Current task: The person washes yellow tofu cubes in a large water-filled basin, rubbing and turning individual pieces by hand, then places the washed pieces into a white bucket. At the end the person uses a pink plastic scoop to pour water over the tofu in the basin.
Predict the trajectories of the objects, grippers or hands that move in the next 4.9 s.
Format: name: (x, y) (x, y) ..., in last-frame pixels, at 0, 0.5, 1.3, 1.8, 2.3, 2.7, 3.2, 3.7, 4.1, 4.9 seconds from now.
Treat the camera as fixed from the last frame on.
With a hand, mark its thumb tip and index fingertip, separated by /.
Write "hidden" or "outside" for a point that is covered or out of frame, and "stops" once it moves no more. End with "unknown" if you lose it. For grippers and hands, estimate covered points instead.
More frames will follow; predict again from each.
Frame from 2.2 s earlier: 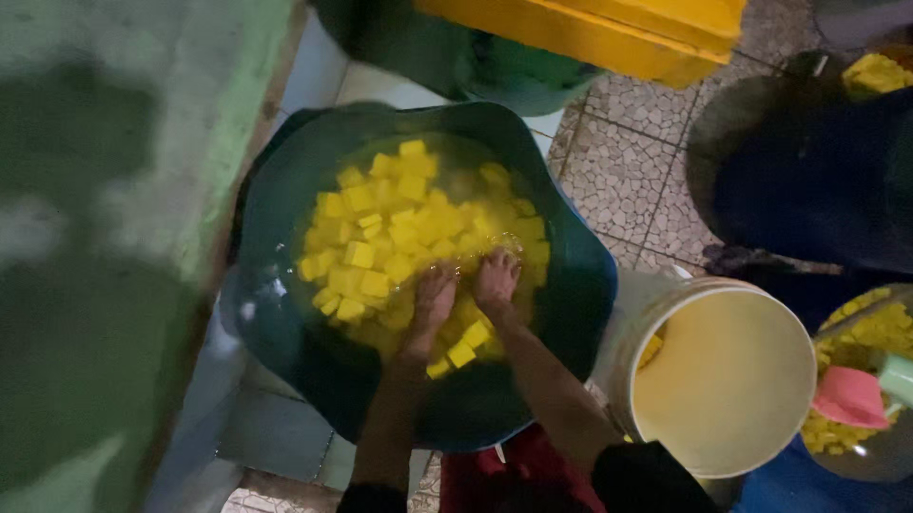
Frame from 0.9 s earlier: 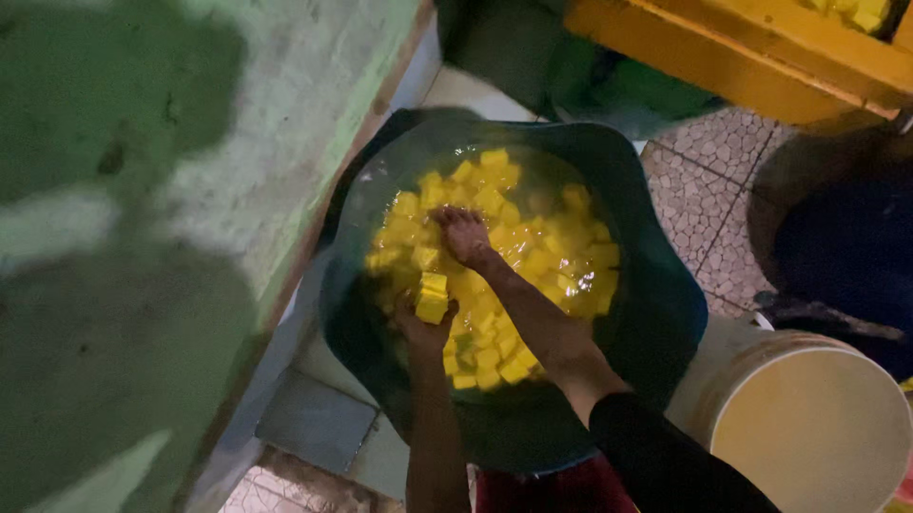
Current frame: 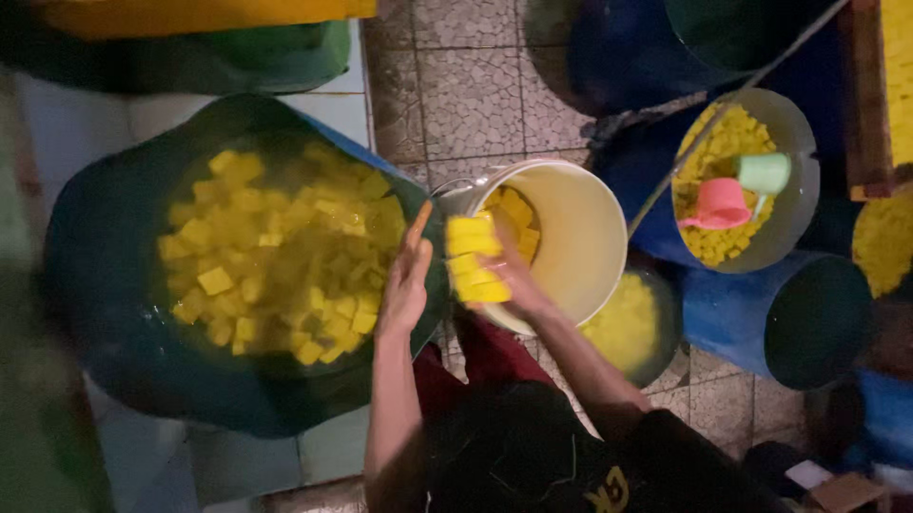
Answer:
handful of yellow tofu cubes: (475, 259) (484, 236) hidden hidden hidden hidden hidden hidden hidden hidden
yellow tofu cube: hidden hidden hidden (312, 295) (515, 277) (509, 225) hidden hidden hidden hidden
left hand: (415, 246)/(417, 215) (359, 313)/(351, 293) (272, 233)/(259, 206) (307, 293)/(291, 277) (521, 279)/(508, 259) (532, 270)/(514, 242) (428, 322)/(417, 309) (325, 311)/(314, 307) (344, 256)/(333, 245) (227, 278)/(215, 265)
right hand: (472, 252)/(475, 218) (482, 233)/(488, 200) (300, 270)/(280, 244) (391, 262)/(395, 228) (515, 212)/(521, 200) (506, 219)/(512, 200) (487, 211)/(480, 176) (498, 205)/(497, 187) (333, 219)/(312, 192) (217, 214)/(227, 187)

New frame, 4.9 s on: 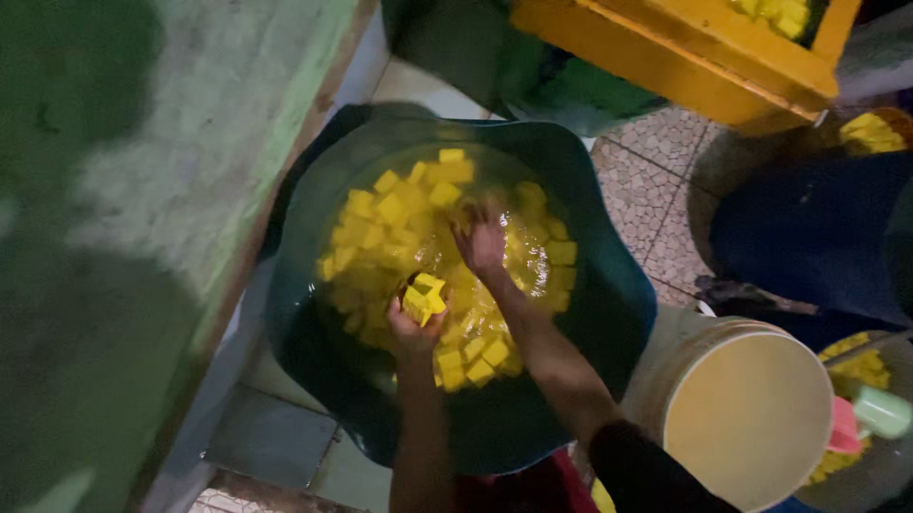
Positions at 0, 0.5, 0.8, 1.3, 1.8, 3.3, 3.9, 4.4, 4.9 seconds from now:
handful of yellow tofu cubes: (424, 298) (414, 303) (447, 309) (543, 323) (723, 404) hidden hidden hidden hidden
handful of yellow tofu cubes: hidden hidden hidden hidden hidden (452, 325) (398, 306) (409, 285) (396, 273)
left hand: (431, 280)/(419, 258) (380, 284)/(395, 257) (424, 297)/(422, 269) (490, 311)/(503, 291) (700, 398)/(687, 354) (449, 296)/(443, 284) (376, 262)/(396, 257) (391, 253)/(407, 238) (364, 244)/(386, 225)
right hand: (439, 212)/(457, 193) (433, 227)/(447, 212) (462, 328)/(464, 290) (562, 381)/(582, 345) (726, 408)/(701, 372) (483, 302)/(494, 277) (408, 266)/(423, 245) (457, 204)/(475, 167) (422, 190)/(440, 141)

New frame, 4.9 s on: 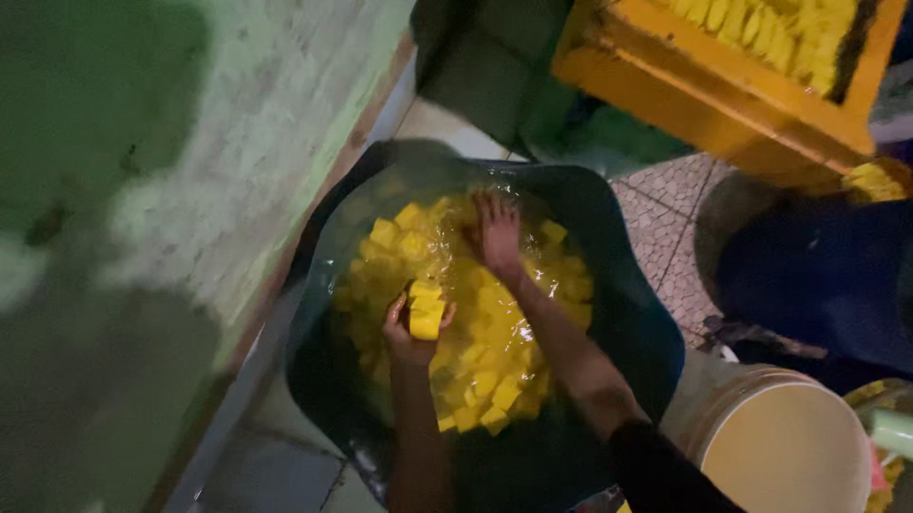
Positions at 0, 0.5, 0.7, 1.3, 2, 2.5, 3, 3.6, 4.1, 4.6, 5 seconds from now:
handful of yellow tofu cubes: (425, 309) (430, 338) (477, 361) (740, 438) hidden hidden hidden hidden hidden hidden hidden
handful of yellow tofu cubes: hidden hidden hidden hidden hidden hidden (451, 348) (416, 345) (402, 343) (385, 348) (442, 324)
left hand: (395, 280)/(417, 263) (428, 329)/(412, 303) (421, 346)/(450, 324) (687, 449)/(666, 401) (475, 383)/(464, 372) (507, 360)/(500, 332) (431, 309)/(458, 304) (376, 320)/(397, 306) (343, 335)/(362, 315) (350, 339)/(366, 315) (401, 322)/(427, 297)
right hand: (452, 229)/(472, 184) (459, 296)/(462, 258) (479, 409)/(481, 338) (746, 429)/(712, 407) (678, 412)/(685, 403) (520, 341)/(540, 314) (500, 285)/(516, 246) (414, 297)/(399, 266) (389, 330)/(386, 297) (355, 306)/(341, 283) (491, 307)/(493, 285)

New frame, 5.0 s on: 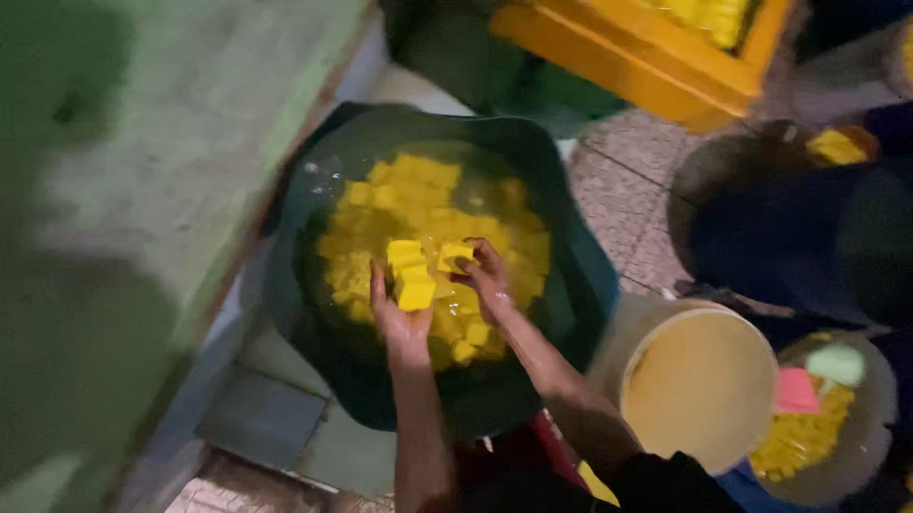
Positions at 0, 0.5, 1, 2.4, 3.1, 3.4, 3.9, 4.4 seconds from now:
handful of yellow tofu cubes: (411, 275) (602, 334) (638, 365) hidden hidden hidden hidden hidden
handful of yellow tofu cubes: hidden hidden hidden (435, 302) (395, 283) (384, 286) (391, 287) (384, 283)
left hand: (369, 267)/(392, 246) (580, 308)/(629, 304) (558, 366)/(550, 344) (433, 273)/(430, 268) (398, 257)/(402, 245) (364, 257)/(381, 248) (361, 254)/(379, 240) (357, 255)/(373, 237)
right hand: (449, 254)/(451, 235) (633, 396)/(667, 328) (635, 380)/(628, 361) (448, 293)/(469, 264) (413, 269)/(430, 256) (400, 280)/(413, 251) (398, 252)/(406, 230) (389, 253)/(402, 237)

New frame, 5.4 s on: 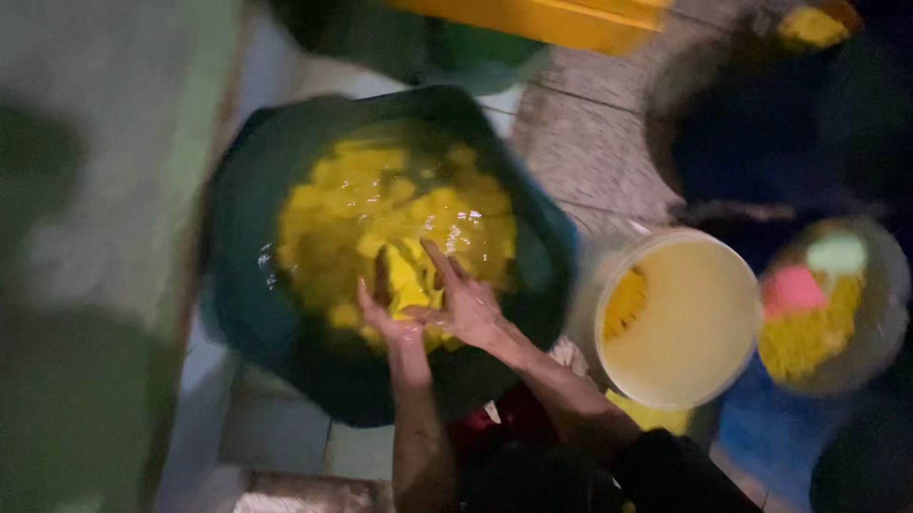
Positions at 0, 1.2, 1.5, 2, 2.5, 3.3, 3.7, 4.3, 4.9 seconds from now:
handful of yellow tofu cubes: hidden hidden hidden hidden (370, 244) (338, 237) (326, 260) (324, 261) (347, 258)
left hand: (353, 274)/(387, 241) (428, 305)/(419, 296) (449, 288)/(438, 270) (453, 280)/(438, 252) (356, 223)/(361, 210) (321, 214)/(324, 207) (292, 237)/(312, 223) (289, 245)/(309, 230) (307, 242)/(325, 222)
right hand: (411, 314)/(431, 245) (598, 270)/(603, 252) (496, 244)/(499, 225) (404, 173)/(417, 150) (362, 186)/(363, 175) (367, 203)/(368, 178) (292, 202)/(266, 179) (338, 185)/(330, 143) (340, 230)/(334, 207)

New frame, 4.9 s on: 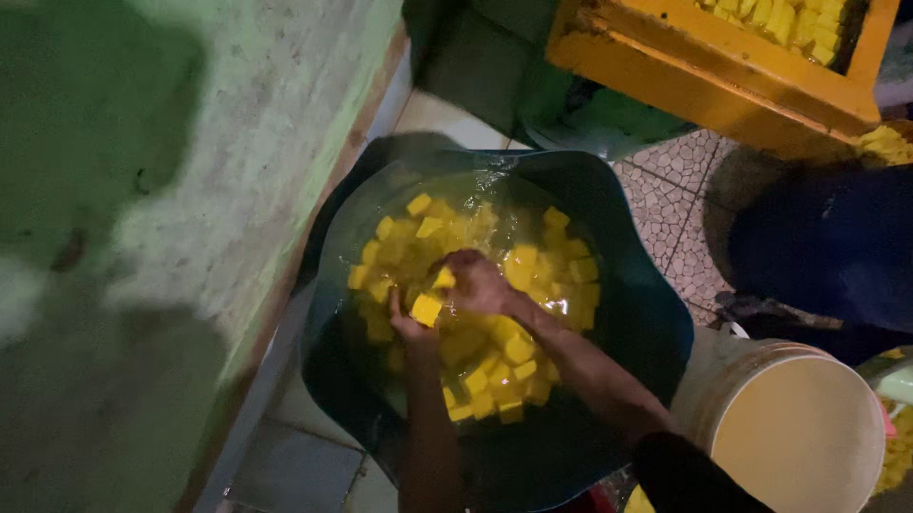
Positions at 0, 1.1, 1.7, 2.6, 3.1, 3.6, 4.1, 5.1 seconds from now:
handful of yellow tofu cubes: (427, 305) (600, 305) (860, 445) hidden hidden hidden hidden hidden
handful of yellow tofu cubes: hidden hidden hidden hidden hidden (504, 293) (584, 360) (745, 423)
left hand: (391, 282)/(409, 263) (494, 276)/(536, 235) outside (482, 330)/(471, 316) (533, 264)/(523, 235) (507, 278)/(502, 256) (537, 337)/(559, 325) (708, 416)/(702, 393)
right hand: (434, 278)/(429, 252) (660, 354)/(679, 320) (862, 416)/(840, 371) (749, 362)/(752, 352) (558, 239)/(560, 212) (538, 254)/(543, 235) (620, 401)/(634, 363) (766, 453)/(736, 419)

